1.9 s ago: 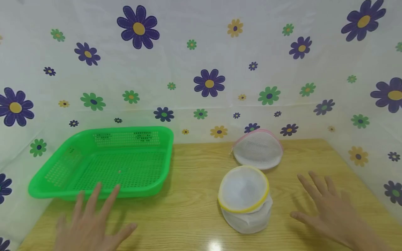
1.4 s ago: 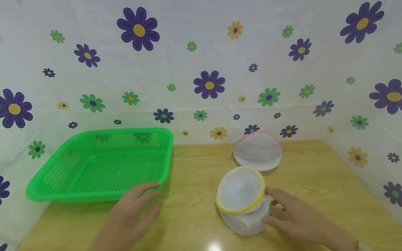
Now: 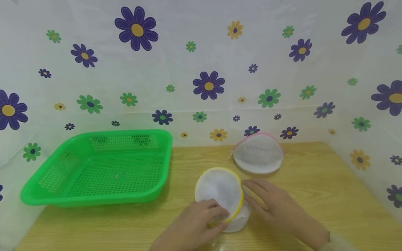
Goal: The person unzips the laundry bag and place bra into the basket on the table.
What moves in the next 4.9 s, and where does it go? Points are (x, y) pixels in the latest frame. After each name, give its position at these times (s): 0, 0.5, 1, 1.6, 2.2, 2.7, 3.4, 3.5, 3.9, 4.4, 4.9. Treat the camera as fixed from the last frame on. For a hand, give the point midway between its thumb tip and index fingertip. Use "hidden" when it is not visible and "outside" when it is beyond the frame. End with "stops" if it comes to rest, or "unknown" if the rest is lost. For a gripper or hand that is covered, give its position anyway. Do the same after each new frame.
left hand: (219, 215) (211, 201) (217, 195) (212, 210) (211, 211) (211, 211) (216, 197) stops
right hand: (235, 186) (228, 198) (221, 205) (224, 171) (212, 166) (213, 168) (212, 166) (212, 167) (213, 166) stops

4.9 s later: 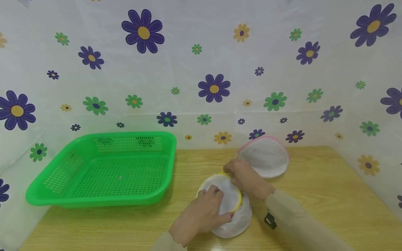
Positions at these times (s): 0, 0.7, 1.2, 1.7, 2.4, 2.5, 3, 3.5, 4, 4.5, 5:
right hand: (220, 170) (220, 170) (221, 171) (223, 172) (224, 173) (224, 173) (226, 173) stops

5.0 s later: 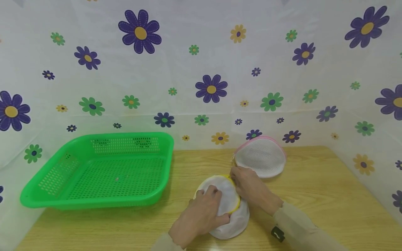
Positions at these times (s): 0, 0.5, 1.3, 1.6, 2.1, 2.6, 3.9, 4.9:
right hand: (225, 175) (225, 176) (227, 178) (227, 178) (230, 180) (230, 182) (233, 184) (237, 189)

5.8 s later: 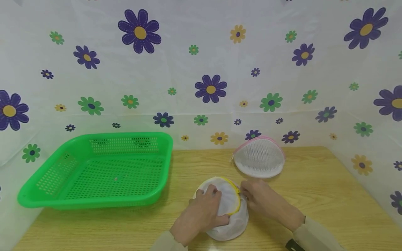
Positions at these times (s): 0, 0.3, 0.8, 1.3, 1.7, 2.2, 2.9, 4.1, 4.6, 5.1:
right hand: (236, 191) (236, 191) (237, 194) (237, 195) (237, 196) (229, 182) (232, 183) (228, 182) stops

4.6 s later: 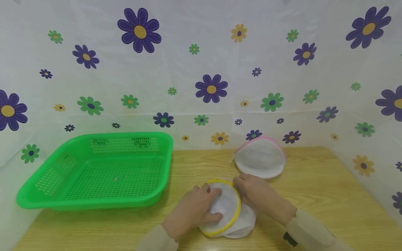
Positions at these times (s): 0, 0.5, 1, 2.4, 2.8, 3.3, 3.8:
right hand: (229, 184) (229, 184) (229, 185) (234, 189) (235, 190) stops

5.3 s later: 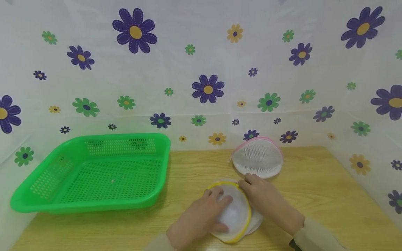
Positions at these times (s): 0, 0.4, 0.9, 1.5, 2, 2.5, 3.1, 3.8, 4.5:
left hand: (222, 208) (220, 194) (214, 180) (211, 180) (208, 180) (209, 178) (217, 181) stops

